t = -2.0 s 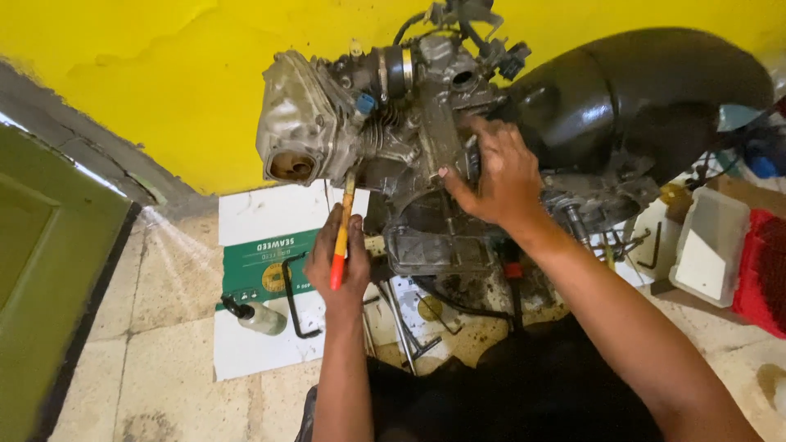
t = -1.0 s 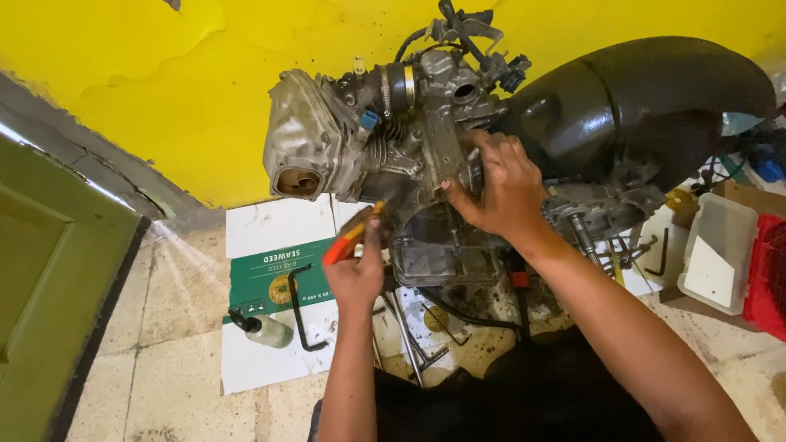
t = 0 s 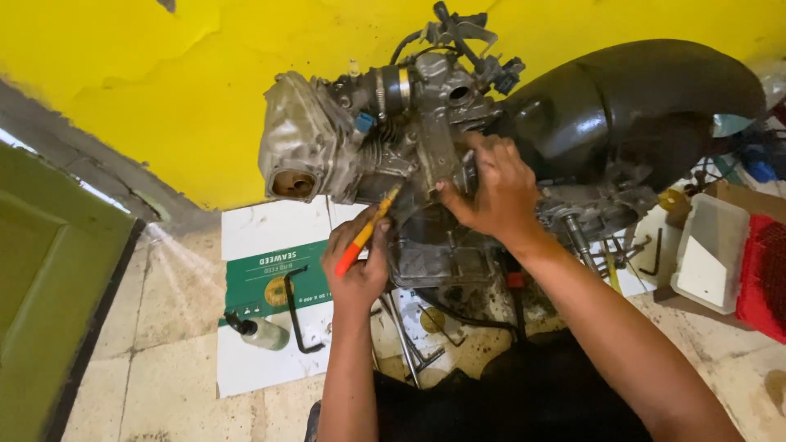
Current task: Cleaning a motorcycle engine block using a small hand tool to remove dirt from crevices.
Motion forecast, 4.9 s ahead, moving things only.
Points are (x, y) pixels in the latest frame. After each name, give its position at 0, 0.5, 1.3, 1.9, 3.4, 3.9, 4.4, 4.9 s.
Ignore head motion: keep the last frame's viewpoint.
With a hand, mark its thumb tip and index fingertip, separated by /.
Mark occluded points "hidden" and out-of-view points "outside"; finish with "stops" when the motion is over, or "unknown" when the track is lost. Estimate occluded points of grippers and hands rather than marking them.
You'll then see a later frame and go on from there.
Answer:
paintbrush with yellow and orange handle: (372, 223) (351, 227) (351, 221) (337, 223) (368, 220) (345, 219) (342, 225) (346, 225)
left hand: (384, 220)/(374, 208) (365, 220)/(350, 212) (364, 212)/(350, 203) (353, 221)/(344, 215) (384, 222)/(381, 215) (359, 221)/(363, 223) (362, 223)/(358, 229) (366, 223)/(362, 232)

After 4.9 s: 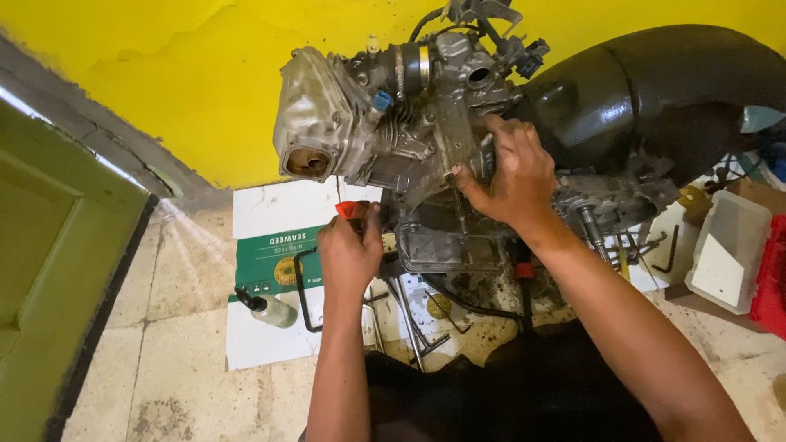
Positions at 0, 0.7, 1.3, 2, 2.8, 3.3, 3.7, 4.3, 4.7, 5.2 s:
paintbrush with yellow and orange handle: (356, 211) (366, 210) (371, 206) (364, 192) (390, 196) (409, 189) (397, 186) (367, 167) (362, 186) (358, 201)
left hand: (377, 210)/(372, 219) (390, 211)/(383, 213) (399, 203)/(391, 209) (382, 195)/(382, 209) (400, 197)/(392, 190) (427, 185)/(414, 185) (413, 185)/(402, 180) (388, 163)/(375, 160) (379, 180)/(365, 175) (372, 199)/(358, 188)

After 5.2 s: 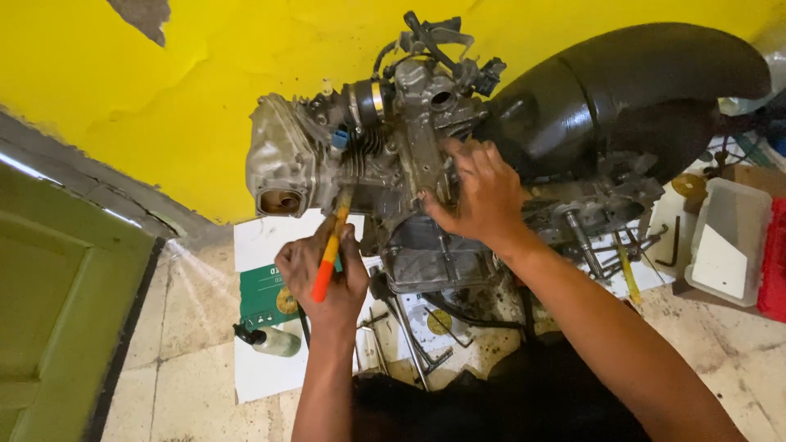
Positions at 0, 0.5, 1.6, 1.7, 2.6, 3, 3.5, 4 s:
paintbrush with yellow and orange handle: (336, 231) (329, 234) (344, 226) (345, 228) (347, 230) (339, 228) (348, 231) (356, 228)
left hand: (350, 227)/(337, 217) (341, 232)/(325, 221) (334, 222)/(351, 228) (335, 217)/(347, 229) (353, 217)/(366, 233) (349, 217)/(361, 235) (365, 217)/(365, 226) (384, 220)/(374, 221)

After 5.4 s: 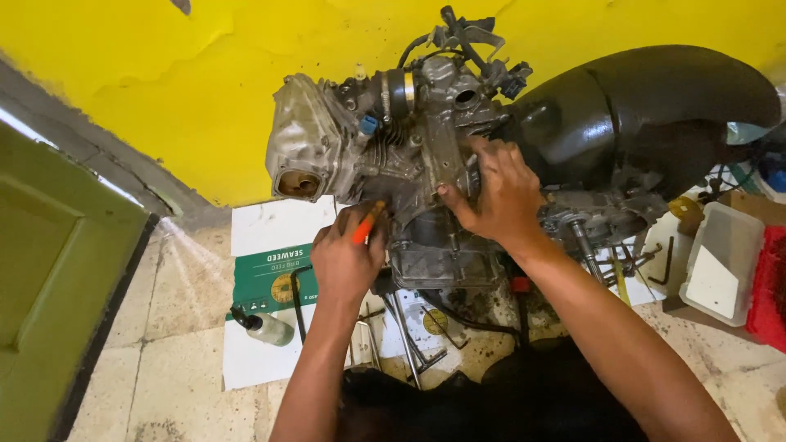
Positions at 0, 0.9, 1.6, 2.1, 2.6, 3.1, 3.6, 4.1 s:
paintbrush with yellow and orange handle: (372, 217) (371, 211) (375, 210) (366, 205) (373, 206) (372, 224) (358, 230) (365, 221)
left hand: (383, 219)/(378, 211) (390, 212)/(382, 209) (398, 216)/(384, 216) (394, 210)/(374, 238) (404, 209)/(383, 227) (389, 220)/(381, 216) (369, 220)/(358, 219) (375, 224)/(363, 219)

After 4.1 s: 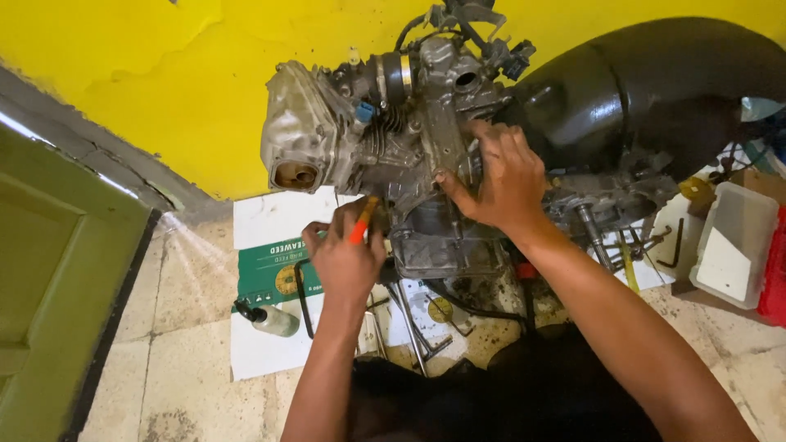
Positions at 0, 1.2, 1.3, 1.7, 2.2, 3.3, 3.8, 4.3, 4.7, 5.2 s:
paintbrush with yellow and orange handle: (366, 216) (339, 233) (344, 225) (355, 223) (354, 216) (362, 219) (363, 212) (375, 214) (365, 222) (365, 217)
left hand: (376, 219)/(364, 214) (348, 227)/(340, 223) (357, 216)/(346, 212) (370, 218)/(363, 214) (380, 218)/(361, 225) (383, 227)/(376, 222) (392, 213)/(380, 208) (393, 212)/(383, 204) (382, 228)/(379, 223) (389, 225)/(373, 228)

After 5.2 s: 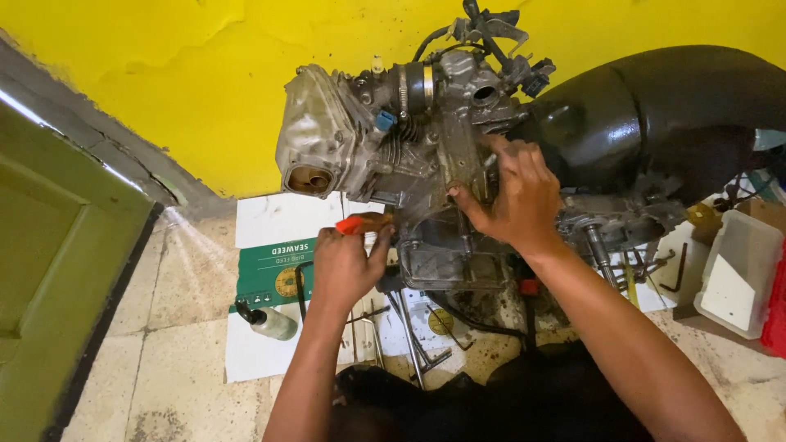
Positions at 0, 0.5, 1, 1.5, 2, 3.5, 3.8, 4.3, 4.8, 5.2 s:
paintbrush with yellow and orange handle: (370, 222) (370, 234) (358, 234) (368, 236) (363, 226) (379, 206) (390, 206) (394, 219) (384, 212) (374, 207)
left hand: (393, 231)/(377, 234) (392, 237)/(380, 232) (377, 236)/(371, 229) (390, 240)/(378, 234) (393, 231)/(384, 232) (396, 209)/(383, 205) (409, 210)/(398, 204) (411, 210)/(400, 211) (400, 210)/(388, 204) (392, 216)/(384, 212)

